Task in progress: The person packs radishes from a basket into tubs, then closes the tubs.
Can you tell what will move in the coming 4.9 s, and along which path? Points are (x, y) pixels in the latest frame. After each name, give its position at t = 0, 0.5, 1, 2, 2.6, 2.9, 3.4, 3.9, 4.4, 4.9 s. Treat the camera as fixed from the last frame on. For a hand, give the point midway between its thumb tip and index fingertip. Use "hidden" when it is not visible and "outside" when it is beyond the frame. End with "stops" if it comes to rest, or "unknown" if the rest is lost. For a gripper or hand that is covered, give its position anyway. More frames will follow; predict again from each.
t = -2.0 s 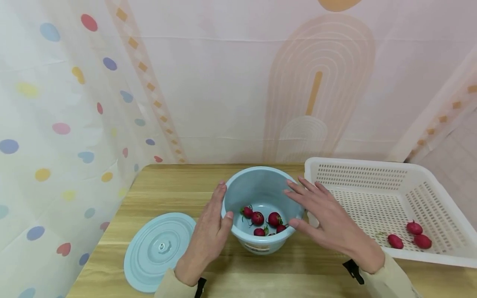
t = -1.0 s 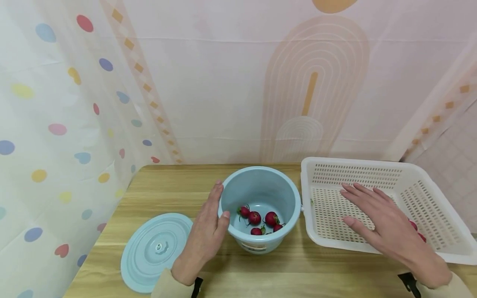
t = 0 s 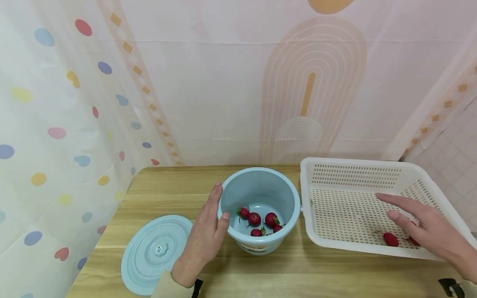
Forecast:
red radish: (391, 239) (391, 239) (391, 239) (390, 239) (391, 238) (392, 231) (391, 219) (380, 209) (367, 200) (349, 194)
right hand: (369, 203) (373, 209) (371, 215) (372, 233) (374, 236) (375, 229) (375, 215) (366, 208) (356, 200) (338, 195)

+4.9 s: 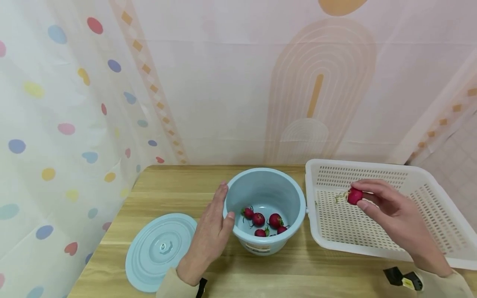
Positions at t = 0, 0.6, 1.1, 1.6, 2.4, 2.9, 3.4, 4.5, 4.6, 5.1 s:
red radish: (355, 196) (322, 191) (299, 189) (284, 195) hidden hidden hidden hidden hidden hidden
right hand: (343, 197) (313, 192) (290, 191) (273, 196) (267, 198) (291, 198) (323, 199) (379, 201) (382, 200) (389, 208)

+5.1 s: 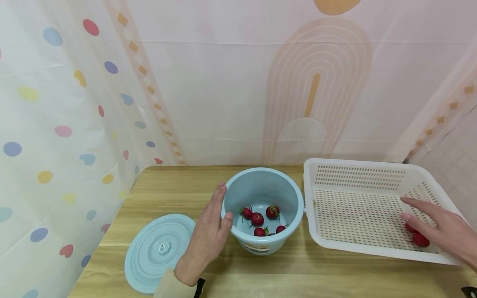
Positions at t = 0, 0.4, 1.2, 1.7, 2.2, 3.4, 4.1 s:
red radish: (411, 228) (411, 228) (411, 228) (411, 228) (398, 227) (396, 210) (385, 204)
right hand: (387, 206) (388, 206) (382, 207) (380, 218) (381, 224) (382, 209) (372, 204)

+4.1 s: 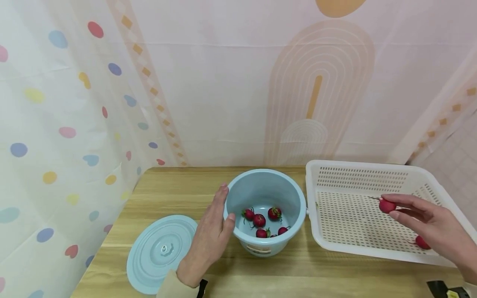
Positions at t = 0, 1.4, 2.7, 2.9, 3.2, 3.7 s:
red radish: (388, 205) (330, 201) (286, 205) (285, 205) (284, 205) (256, 209)
right hand: (375, 205) (319, 203) (274, 206) (273, 207) (272, 206) (279, 200)

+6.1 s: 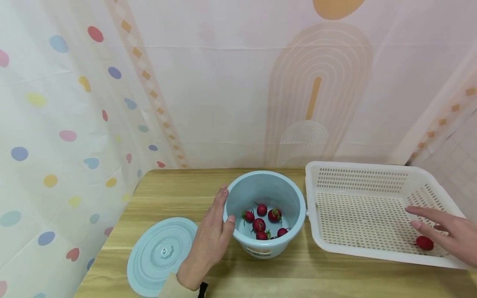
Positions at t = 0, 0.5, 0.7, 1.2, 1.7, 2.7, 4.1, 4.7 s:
oval red radish: (424, 243) (424, 243) (424, 243) (413, 241) (409, 243) (391, 247) (386, 227) (372, 213)
right hand: (394, 215) (392, 222) (390, 221) (385, 225) (382, 228) (376, 240) (372, 225) (361, 212)

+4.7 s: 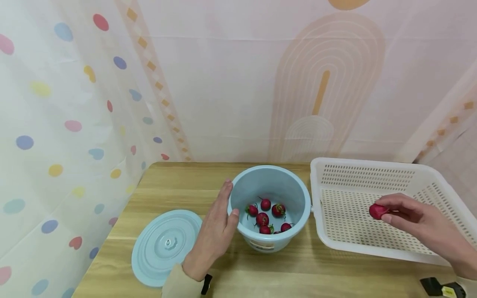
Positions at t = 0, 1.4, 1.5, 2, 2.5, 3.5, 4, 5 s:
oval red radish: (378, 211) (326, 198) (323, 197) (299, 200) (287, 223) stops
left hand: (225, 195) (225, 194) (225, 195) (225, 194) (223, 194) (165, 207) (133, 218) (125, 237)
right hand: (365, 210) (318, 199) (315, 199) (288, 203) (279, 203) (266, 206) (228, 225) (176, 238)

